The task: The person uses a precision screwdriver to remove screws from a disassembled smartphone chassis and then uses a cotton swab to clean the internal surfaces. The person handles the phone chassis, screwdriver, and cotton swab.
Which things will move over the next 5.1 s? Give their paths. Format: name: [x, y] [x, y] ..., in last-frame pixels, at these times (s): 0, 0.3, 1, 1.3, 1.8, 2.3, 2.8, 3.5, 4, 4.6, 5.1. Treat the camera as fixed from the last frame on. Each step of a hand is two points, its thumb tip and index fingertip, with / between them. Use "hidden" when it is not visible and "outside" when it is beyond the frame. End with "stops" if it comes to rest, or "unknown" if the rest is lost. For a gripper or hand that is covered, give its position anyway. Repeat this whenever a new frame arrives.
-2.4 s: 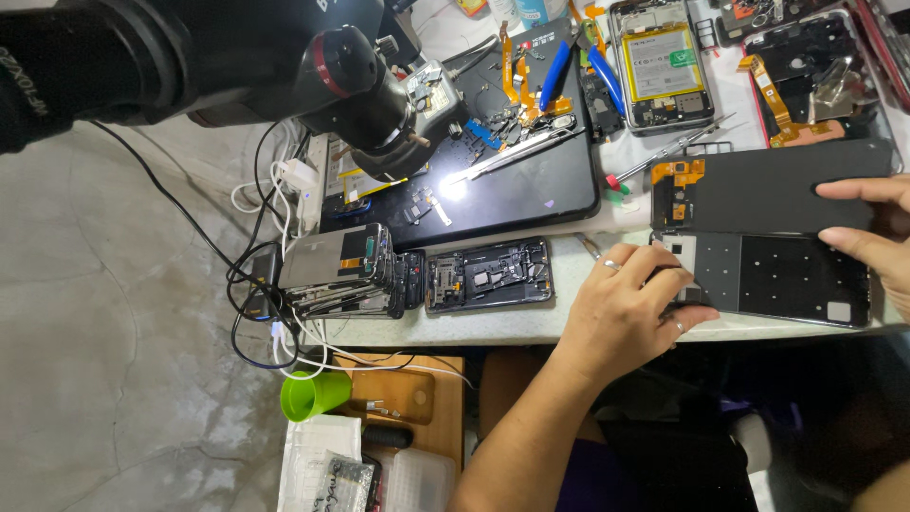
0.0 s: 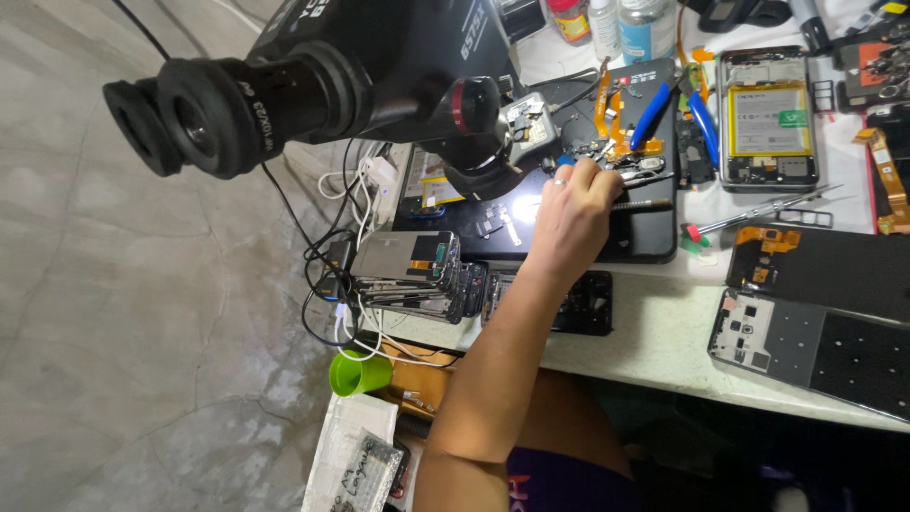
black display panel with orange flex cable: [832, 270] [832, 270] [836, 274] [836, 274] [827, 271] [827, 271] [841, 276] [875, 292] [864, 288] [865, 288] [882, 294]
slim silver metal pry tool: [644, 181] [647, 188] [654, 205] [645, 184] [625, 226] [654, 372] hidden hidden [642, 240] [630, 252] [646, 390]
thin dark-handled brush: [623, 206] [631, 210] [636, 223] [633, 220] [626, 243] [650, 329] [690, 298] [709, 202] [637, 225] [619, 223] [619, 223]
left hand: [610, 194]/[618, 187] [623, 197]/[618, 195] [624, 207]/[615, 202] [622, 205]/[616, 192] [603, 226]/[605, 221] [642, 338]/[633, 343] [669, 299]/[659, 298] [653, 205]/[661, 201] [611, 216]/[613, 205] [614, 221]/[612, 209] [613, 345]/[657, 343]

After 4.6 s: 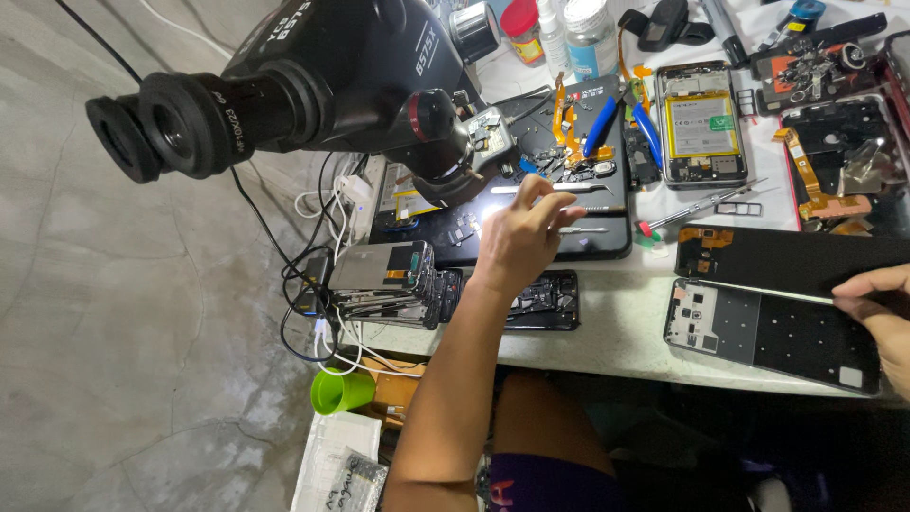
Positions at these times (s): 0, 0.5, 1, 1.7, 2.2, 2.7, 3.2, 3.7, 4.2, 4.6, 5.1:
black phone chassis with silver plate: [771, 334] [771, 334] [747, 344] [746, 341] [752, 348] [743, 354] stops
black display panel with orange flex cable: [793, 260] [802, 263] [778, 273] [788, 276] [793, 280] [766, 282] stops
slim silver metal pry tool: [572, 229] [567, 339] [601, 369] [602, 357] [576, 356] [618, 393] [633, 402] stops
left hand: [574, 216]/[571, 205] [574, 325]/[617, 324] [652, 352]/[653, 336] [648, 339]/[650, 327] [617, 347]/[611, 331] [631, 367]/[638, 349] [640, 371]/[643, 352] [640, 375]/[643, 355] [640, 374]/[643, 356] [645, 375]/[645, 354] [650, 370]/[648, 349]
right hand: [841, 298]/[831, 292] [845, 300]/[839, 304] [815, 319]/[802, 300] [823, 325]/[795, 307] [848, 355]/[796, 330] [824, 342]/[781, 335] [782, 374]/[791, 339] [777, 374]/[786, 335] [776, 372]/[788, 336] [780, 373]/[786, 342] [779, 371]/[782, 342]

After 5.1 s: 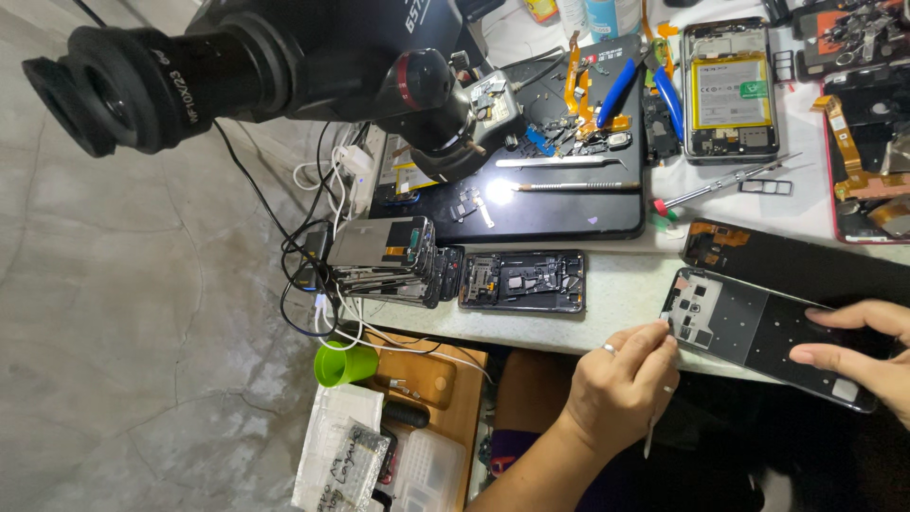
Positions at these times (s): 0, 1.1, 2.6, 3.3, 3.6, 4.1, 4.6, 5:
slim silver metal pry tool: [657, 391] [645, 386] [646, 384] [650, 387] [625, 386] [638, 394] [643, 396] [652, 402]
left hand: [672, 358]/[671, 335] [661, 355]/[666, 336] [661, 356]/[669, 339] [664, 360]/[672, 340] [645, 358]/[654, 344] [655, 367]/[662, 349] [659, 369]/[664, 349] [663, 372]/[665, 350]
right hand: [805, 357]/[810, 328] [801, 358]/[805, 329] [804, 356]/[814, 313] [725, 369]/[720, 310] [707, 367]/[685, 311] [711, 368]/[673, 323] stops

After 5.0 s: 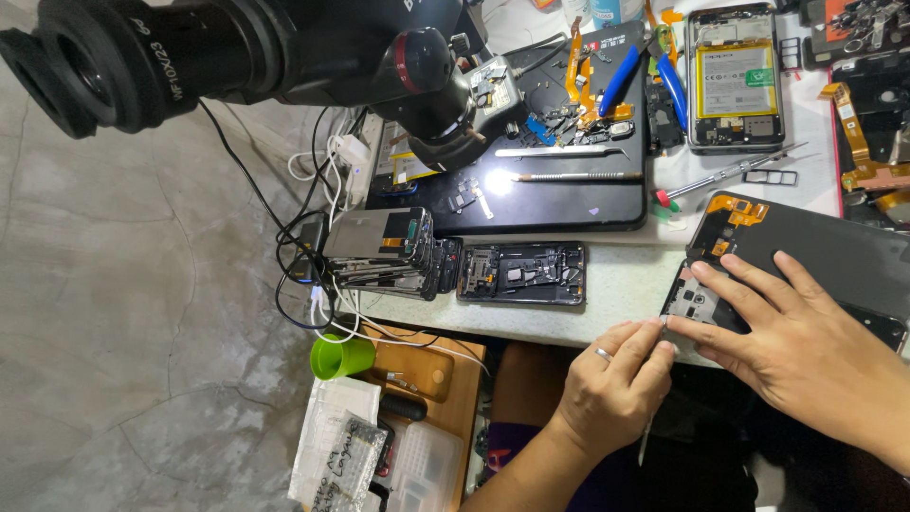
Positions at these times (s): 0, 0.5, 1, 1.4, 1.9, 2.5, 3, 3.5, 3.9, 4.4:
slim silver metal pry tool: [653, 393] [662, 392] [669, 381] [670, 373] [671, 360] [627, 378] [641, 382] [643, 382] [646, 378] [650, 373]
left hand: [664, 362]/[666, 341] [671, 359]/[668, 338] [679, 354]/[677, 332] [678, 349]/[679, 329] [682, 339]/[685, 323] [649, 346]/[654, 333] [658, 346]/[657, 334] [660, 349]/[659, 342] [666, 356]/[663, 343] [666, 353]/[666, 336]
right hand: [711, 360]/[667, 313] [712, 361]/[669, 312] [712, 360]/[677, 311] [715, 360]/[682, 312] [715, 357]/[689, 311] [707, 357]/[678, 315] stops

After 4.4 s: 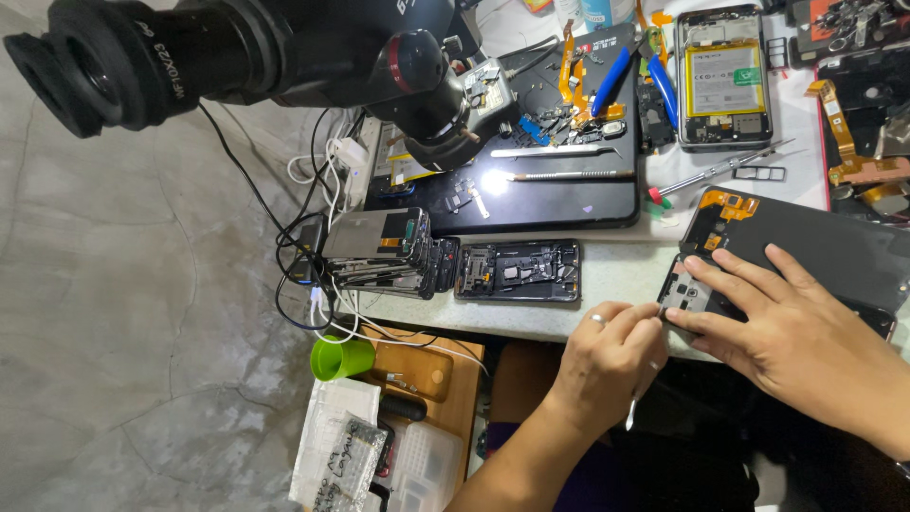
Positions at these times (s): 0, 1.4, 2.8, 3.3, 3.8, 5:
slim silver metal pry tool: [643, 368] [635, 357] [640, 359] [648, 347] [658, 328] [654, 320]
left hand: [658, 348]/[658, 331] [658, 324]/[653, 320] [661, 340]/[660, 324] [665, 329]/[662, 317] [672, 316]/[669, 305] [677, 304]/[671, 297]
right hand: [704, 355]/[671, 309] [703, 356]/[671, 312] [705, 357]/[675, 313] [705, 357]/[682, 315] [705, 357]/[693, 318] [708, 355]/[698, 320]

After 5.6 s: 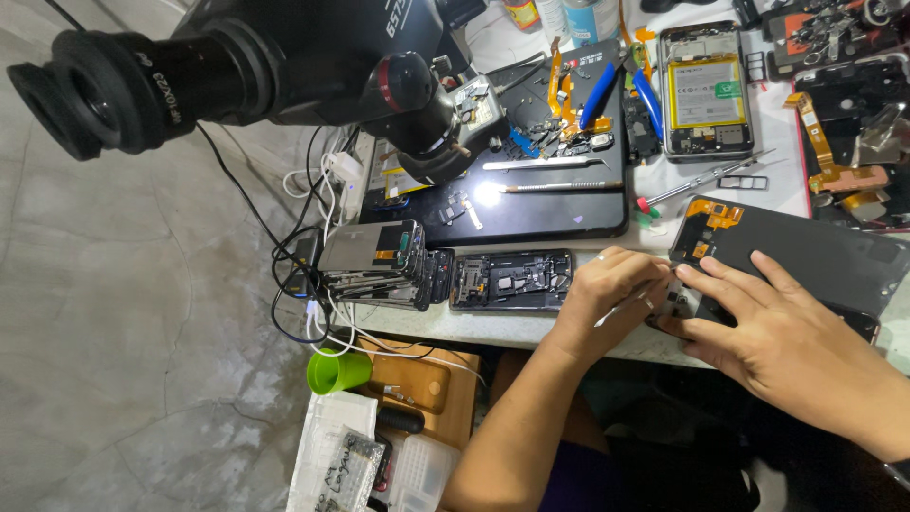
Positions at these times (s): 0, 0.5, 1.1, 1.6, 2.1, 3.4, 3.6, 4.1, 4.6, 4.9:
slim silver metal pry tool: [631, 297] [634, 298] [637, 293] [661, 254] [641, 290] [577, 330] [567, 337] [610, 389] [634, 390] [629, 392]
left hand: [662, 288]/[662, 273] [658, 294]/[662, 276] [648, 286]/[656, 264] [667, 268]/[650, 267] [652, 310]/[640, 309] [610, 278]/[621, 303] [575, 320]/[607, 342] [638, 357]/[632, 346] [644, 357]/[646, 339] [645, 363]/[644, 346]
right hand: [703, 358]/[689, 330] [702, 357]/[688, 326] [699, 358]/[686, 329] [696, 362]/[685, 328] [702, 360]/[667, 320] stops

